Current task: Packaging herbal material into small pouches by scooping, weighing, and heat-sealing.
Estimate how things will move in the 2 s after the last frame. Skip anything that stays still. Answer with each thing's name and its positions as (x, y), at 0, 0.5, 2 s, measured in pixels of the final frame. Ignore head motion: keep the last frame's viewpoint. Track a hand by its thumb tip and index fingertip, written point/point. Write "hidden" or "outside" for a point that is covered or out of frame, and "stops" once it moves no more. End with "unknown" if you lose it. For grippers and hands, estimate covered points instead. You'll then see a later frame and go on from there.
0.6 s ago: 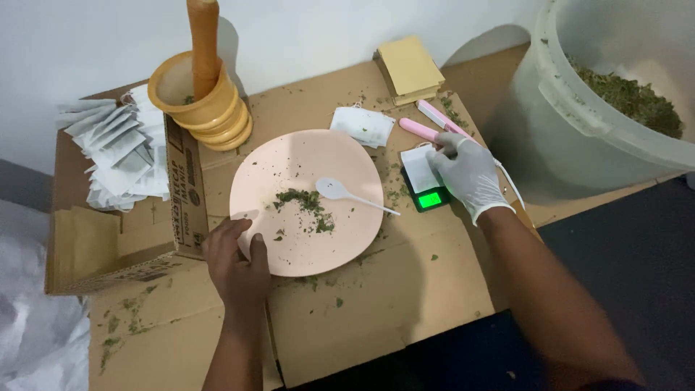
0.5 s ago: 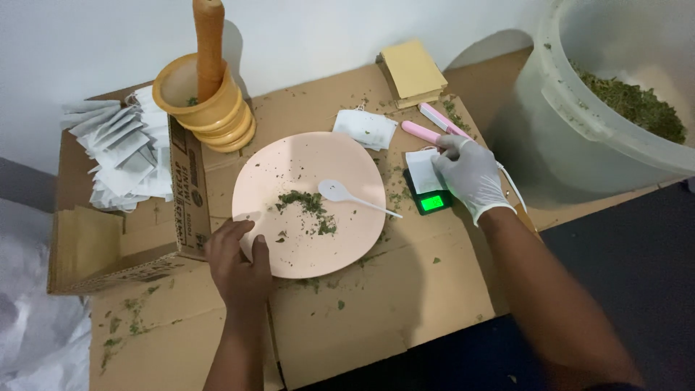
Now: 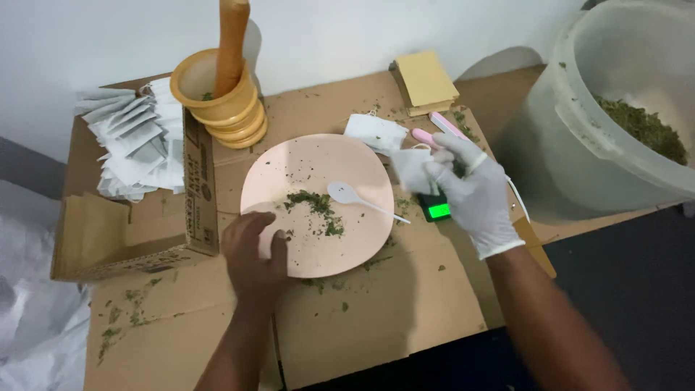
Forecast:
small white tea bag pouch: (414, 171) (332, 202) (303, 208)
left hand: (279, 233)/(273, 221) (334, 210)/(330, 202) (296, 215)/(289, 212)
right hand: (419, 157)/(428, 124) (343, 204)/(353, 173) (461, 206)/(452, 189)

